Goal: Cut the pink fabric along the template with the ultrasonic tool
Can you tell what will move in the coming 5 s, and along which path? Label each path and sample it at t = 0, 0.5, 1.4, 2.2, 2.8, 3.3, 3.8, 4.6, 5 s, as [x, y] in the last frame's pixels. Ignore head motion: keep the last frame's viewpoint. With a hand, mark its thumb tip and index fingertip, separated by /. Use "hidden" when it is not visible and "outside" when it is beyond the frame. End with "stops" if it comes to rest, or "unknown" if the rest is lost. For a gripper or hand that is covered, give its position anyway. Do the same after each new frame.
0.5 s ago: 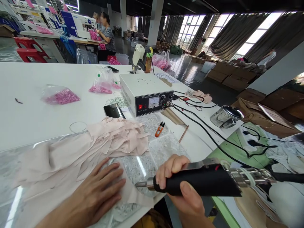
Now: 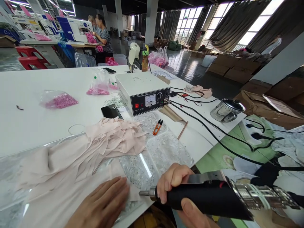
black handheld ultrasonic tool: [204, 197] [207, 205] [205, 208] [181, 185] [188, 189] [186, 185] [215, 192] [218, 193] [220, 193]
pale pink fabric piece: [80, 196] [79, 198] [79, 198] [79, 198] [79, 198] [79, 198] [79, 197] [81, 203] [81, 203]
left hand: [120, 207]/[130, 193] [123, 211]/[132, 193] [128, 210]/[134, 195] [129, 212]/[134, 195] [127, 211]/[135, 195] [129, 214]/[135, 196] [125, 209]/[132, 190] [137, 220]/[145, 193] [138, 221]/[145, 193]
right hand: [187, 201]/[176, 186] [189, 198]/[179, 193] [191, 198]/[178, 197] [164, 191]/[158, 177] [171, 195]/[165, 182] [165, 192]/[160, 181] [202, 197]/[190, 185] unknown

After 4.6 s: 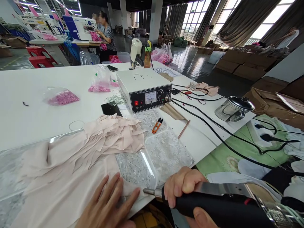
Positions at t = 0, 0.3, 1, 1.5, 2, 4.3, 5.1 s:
black handheld ultrasonic tool: [214, 199] [216, 199] [197, 194] [192, 191] [181, 186] [186, 173] [206, 187]
pale pink fabric piece: hidden hidden hidden hidden hidden [69, 148] [102, 202]
left hand: [131, 219]/[140, 192] [132, 219]/[140, 192] [133, 221]/[140, 192] [138, 226]/[141, 193] [136, 225]/[139, 192] [81, 133]/[88, 138] [91, 218]/[113, 206]

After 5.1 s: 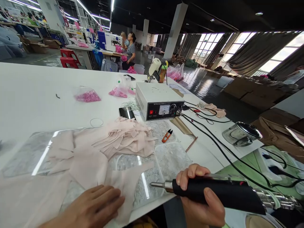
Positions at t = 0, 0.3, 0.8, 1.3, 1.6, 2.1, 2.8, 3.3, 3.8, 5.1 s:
black handheld ultrasonic tool: [219, 192] [211, 190] [212, 181] [209, 175] [208, 174] [206, 173] [205, 173] [204, 171] [202, 169] [189, 164]
pale pink fabric piece: [116, 193] [116, 195] [120, 183] [118, 183] [118, 183] [118, 183] [118, 183] [118, 183] [118, 183] [120, 187]
left hand: [106, 206]/[125, 200] [106, 195]/[123, 187] [123, 178]/[145, 174] [120, 185]/[138, 180] [122, 185]/[139, 180] [124, 184]/[141, 181] [121, 185]/[138, 182] [122, 184]/[139, 181] [120, 184]/[139, 180] [118, 184]/[142, 177]
right hand: [207, 188]/[197, 176] [199, 185]/[191, 174] [205, 180]/[195, 167] [204, 173]/[195, 163] [201, 172]/[193, 163] [198, 172]/[190, 163] [197, 171]/[189, 162] [193, 168]/[187, 164] [192, 166]/[186, 160] [179, 161]/[174, 159]

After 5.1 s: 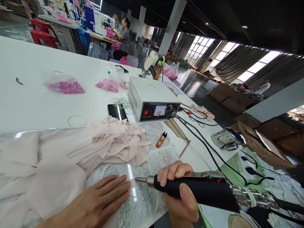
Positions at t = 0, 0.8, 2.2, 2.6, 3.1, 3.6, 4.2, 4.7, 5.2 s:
black handheld ultrasonic tool: [197, 189] [201, 194] [219, 207] [219, 206] [223, 203] [228, 217] [228, 224] [231, 227] outside
pale pink fabric piece: [105, 212] [105, 213] hidden hidden [96, 214] stops
right hand: [184, 184]/[177, 179] [188, 191]/[179, 185] [206, 206]/[192, 193] [206, 205]/[193, 192] [207, 205]/[196, 191] [216, 222]/[199, 202] outside/[203, 209] outside/[206, 216] [214, 225]/[205, 218]

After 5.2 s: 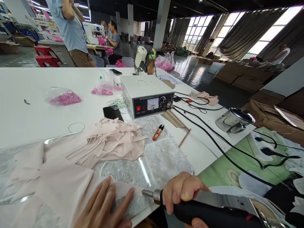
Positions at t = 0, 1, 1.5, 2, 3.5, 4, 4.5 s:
black handheld ultrasonic tool: [211, 212] [188, 199] [183, 194] [176, 193] [152, 188] [152, 186] [151, 184]
left hand: [127, 215]/[135, 190] [129, 217]/[134, 192] [129, 217]/[133, 193] [134, 220]/[132, 192] [133, 220]/[128, 195] [131, 213]/[129, 195] [129, 214]/[129, 194]
right hand: [197, 207]/[186, 200] [182, 209]/[172, 192] [174, 201]/[165, 187] [168, 196]/[160, 187] [142, 188]/[136, 183] [142, 184]/[137, 180] [137, 183]/[135, 179]

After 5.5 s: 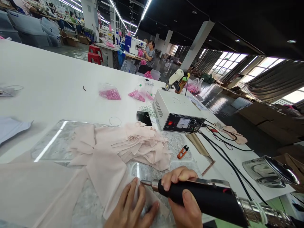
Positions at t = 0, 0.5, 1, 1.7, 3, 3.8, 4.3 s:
black handheld ultrasonic tool: [202, 197] [203, 198] [239, 224] [237, 218] [208, 198] [244, 223] [248, 227]
pale pink fabric piece: [124, 203] [124, 203] [126, 198] [128, 199] [131, 200] stops
left hand: [153, 220]/[158, 198] [153, 216]/[158, 199] [127, 192]/[143, 184] [133, 191]/[142, 184] [132, 188]/[141, 185] [130, 184]/[143, 180] [125, 179]/[142, 180]
right hand: [190, 189]/[182, 183] [191, 189]/[184, 185] [224, 216]/[210, 204] [216, 207]/[207, 194] [193, 190]/[186, 180] [225, 209]/[214, 197] [229, 211]/[219, 199]

